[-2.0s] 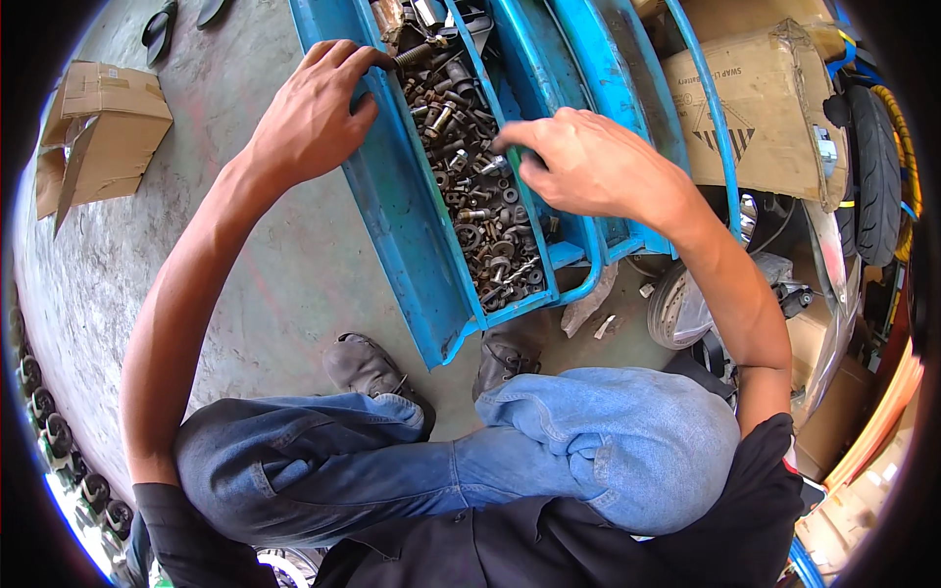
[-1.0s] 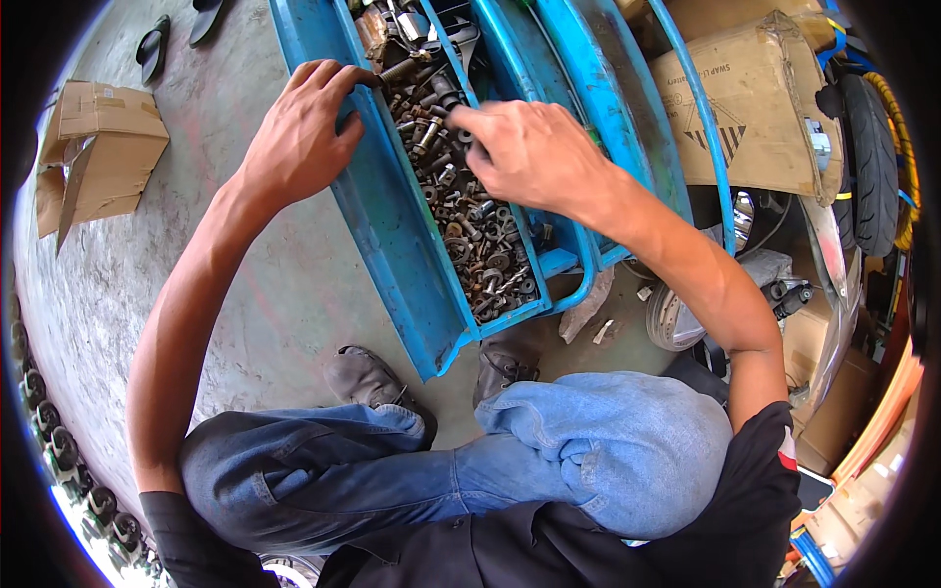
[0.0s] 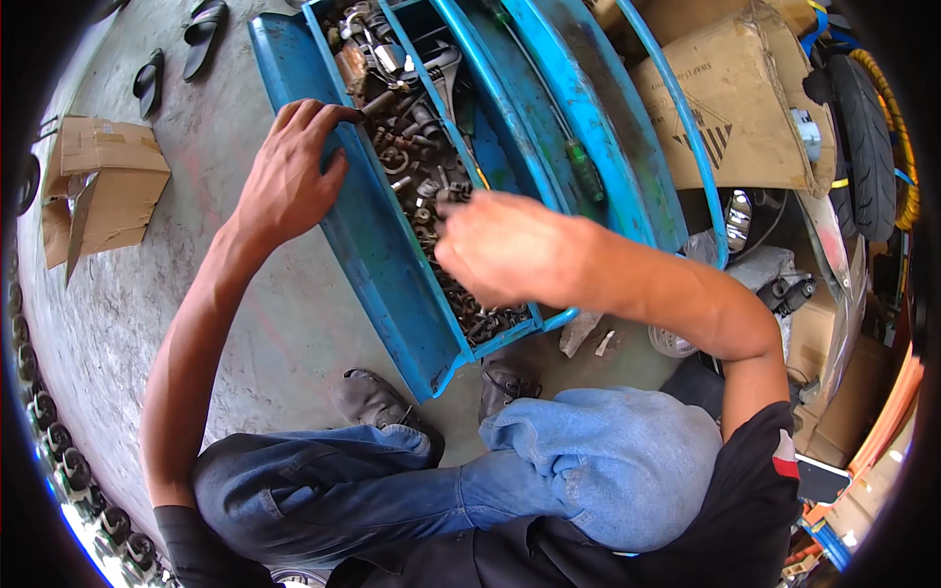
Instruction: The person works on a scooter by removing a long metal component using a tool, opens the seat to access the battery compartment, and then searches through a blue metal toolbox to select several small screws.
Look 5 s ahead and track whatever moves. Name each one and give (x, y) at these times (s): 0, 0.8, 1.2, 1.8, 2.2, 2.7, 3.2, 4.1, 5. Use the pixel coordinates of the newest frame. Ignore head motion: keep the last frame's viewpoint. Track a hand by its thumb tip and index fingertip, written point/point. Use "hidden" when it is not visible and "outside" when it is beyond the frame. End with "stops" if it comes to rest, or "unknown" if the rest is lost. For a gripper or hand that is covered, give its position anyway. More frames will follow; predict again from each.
left hand: (332, 150)/(351, 112) (323, 142)/(332, 83) (328, 146)/(338, 105) (299, 9)/outside (331, 2)/(326, 3) outside/(333, 13) outside (316, 3)/outside (312, 5)/(317, 3)
right hand: (473, 262)/(477, 256) (435, 127)/(386, 115) (454, 244)/(438, 224) (409, 60)/(385, 66) (380, 77)/(363, 55) (372, 53)/(358, 24) (361, 31)/(349, 21) (369, 83)/(363, 57) (378, 85)/(372, 73)

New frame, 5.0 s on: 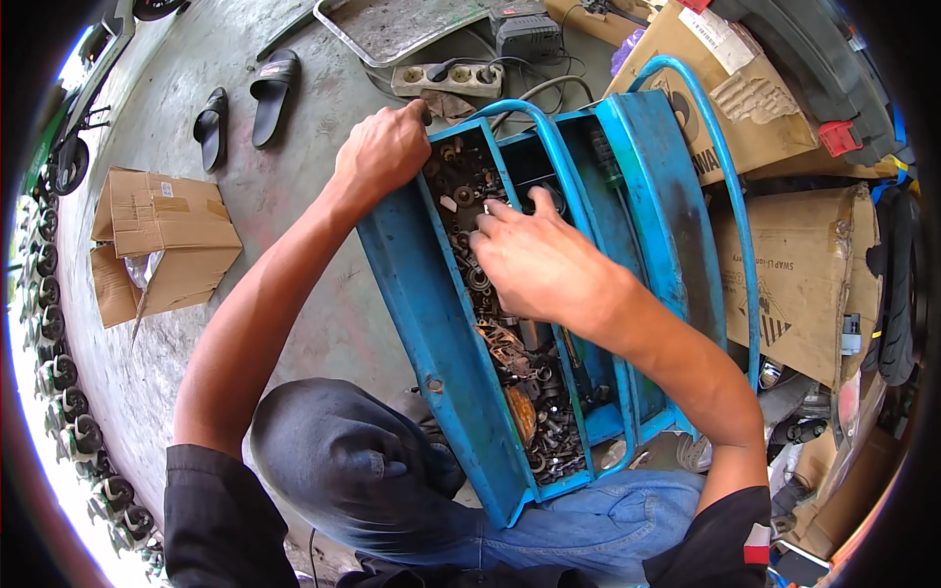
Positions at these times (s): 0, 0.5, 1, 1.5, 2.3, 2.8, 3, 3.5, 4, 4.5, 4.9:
small metal screws: hidden hidden hidden (516, 157) (553, 276) hidden hidden hidden hidden hidden hidden
left hand: (413, 126)/(416, 115) (414, 128)/(416, 122) (417, 126)/(418, 120) (422, 40)/(430, 23) (537, 285)/(553, 277) (569, 284)/(594, 296) (561, 280)/(581, 294) (554, 284)/(559, 283) (635, 385)/(622, 371) (631, 370)/(630, 357) (568, 332)/(597, 322)
right hand: (495, 273)/(485, 243) (508, 272)/(491, 249) (474, 137)/(483, 139) (529, 176)/(522, 157) (584, 271)/(576, 257) (550, 185)/(544, 179) (526, 181)/(521, 172) (511, 194)/(504, 178) (497, 200)/(484, 184) (491, 198)/(483, 190) (458, 210)/(472, 211)

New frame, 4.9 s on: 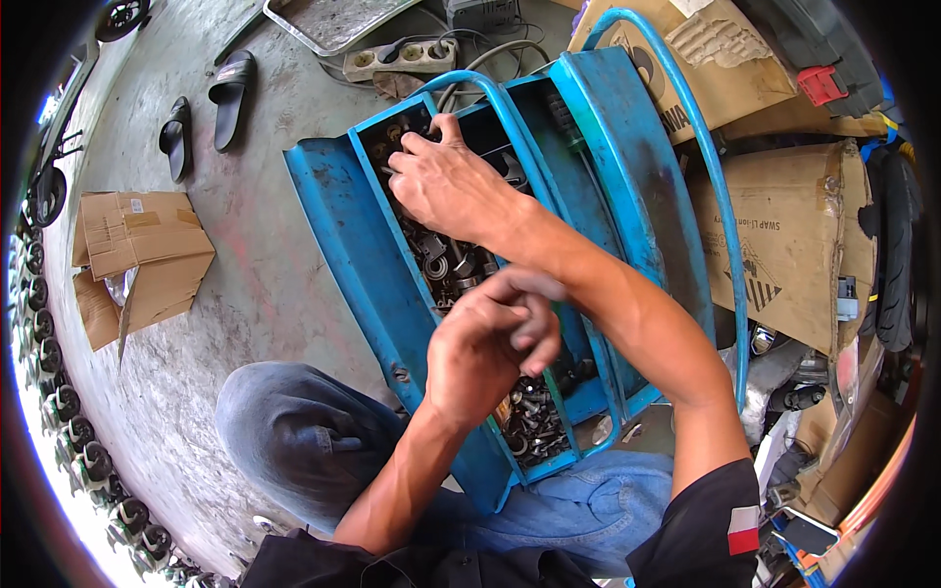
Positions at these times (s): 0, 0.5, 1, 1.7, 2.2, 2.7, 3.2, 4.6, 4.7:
small metal screws: hidden (468, 322) (476, 322) (471, 319) (441, 317) (412, 320) (416, 313) (416, 321) (421, 320)
left hand: (514, 311)/(547, 297) (433, 270)/(464, 273) (444, 273)/(478, 282) (442, 272)/(478, 282) (397, 279)/(431, 255) (375, 287)/(404, 247) (379, 281)/(400, 244) (375, 287)/(411, 244) (377, 287)/(413, 242)
right hand: (403, 192)/(417, 192) (447, 225)/(441, 207) (441, 224)/(422, 204) (429, 195)/(416, 174) (418, 163)/(419, 160) (407, 172)/(407, 163) (382, 147)/(383, 145) (395, 156)/(401, 141) (399, 148)/(407, 128)

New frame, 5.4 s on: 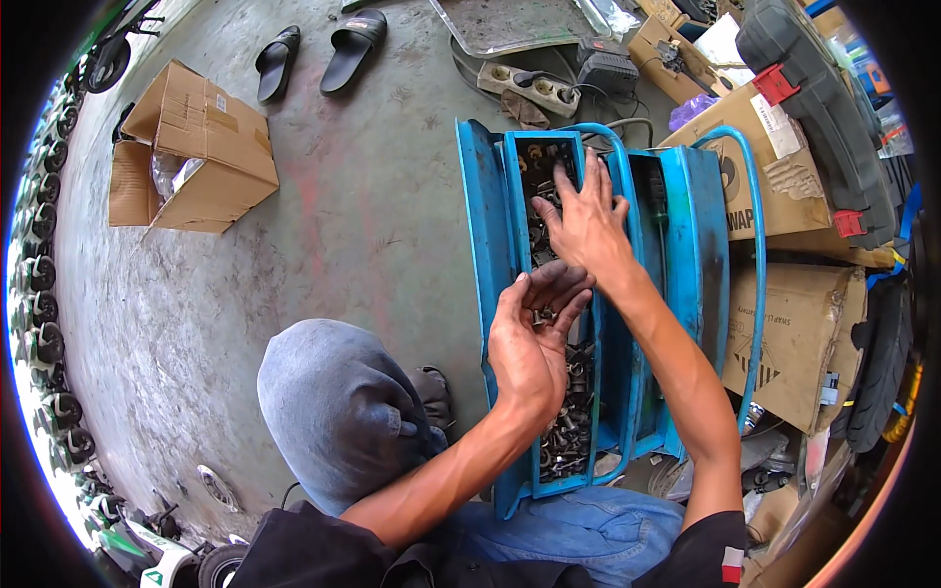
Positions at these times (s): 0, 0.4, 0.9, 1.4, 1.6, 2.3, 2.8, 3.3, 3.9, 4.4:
left hand: (521, 278)/(558, 269) (526, 280)/(563, 270) (531, 281)/(570, 275) (523, 280)/(560, 274) (523, 280)/(562, 274) (522, 265)/(560, 244) (521, 268)/(558, 249) stops
right hand: (549, 201)/(562, 168) (562, 208)/(564, 179) (582, 210)/(585, 192) (571, 171)/(574, 161) (569, 171)/(572, 160) (586, 180)/(574, 166) (572, 195)/(567, 185) (573, 187)/(569, 177) (552, 198)/(552, 180) (568, 182)/(573, 169)

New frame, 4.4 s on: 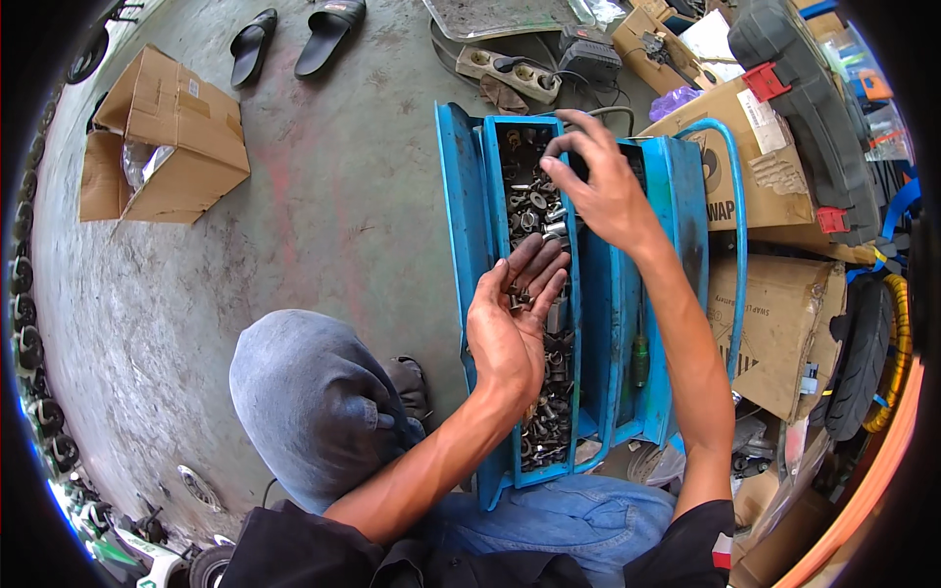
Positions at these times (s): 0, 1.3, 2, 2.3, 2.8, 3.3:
small metal screws: (519, 298) (525, 302) (536, 303) (536, 303) (544, 304) (550, 308)
left hand: (500, 263)/(536, 241) (507, 268)/(539, 256) (519, 268)/(555, 258) (517, 267)/(554, 260) (524, 270)/(566, 262) (536, 270)/(576, 265)
right hand: (550, 168)/(555, 155) (557, 207)/(549, 201) (553, 195)/(536, 172) (560, 201)/(549, 187) (571, 199)/(565, 178) (571, 217)/(564, 181)

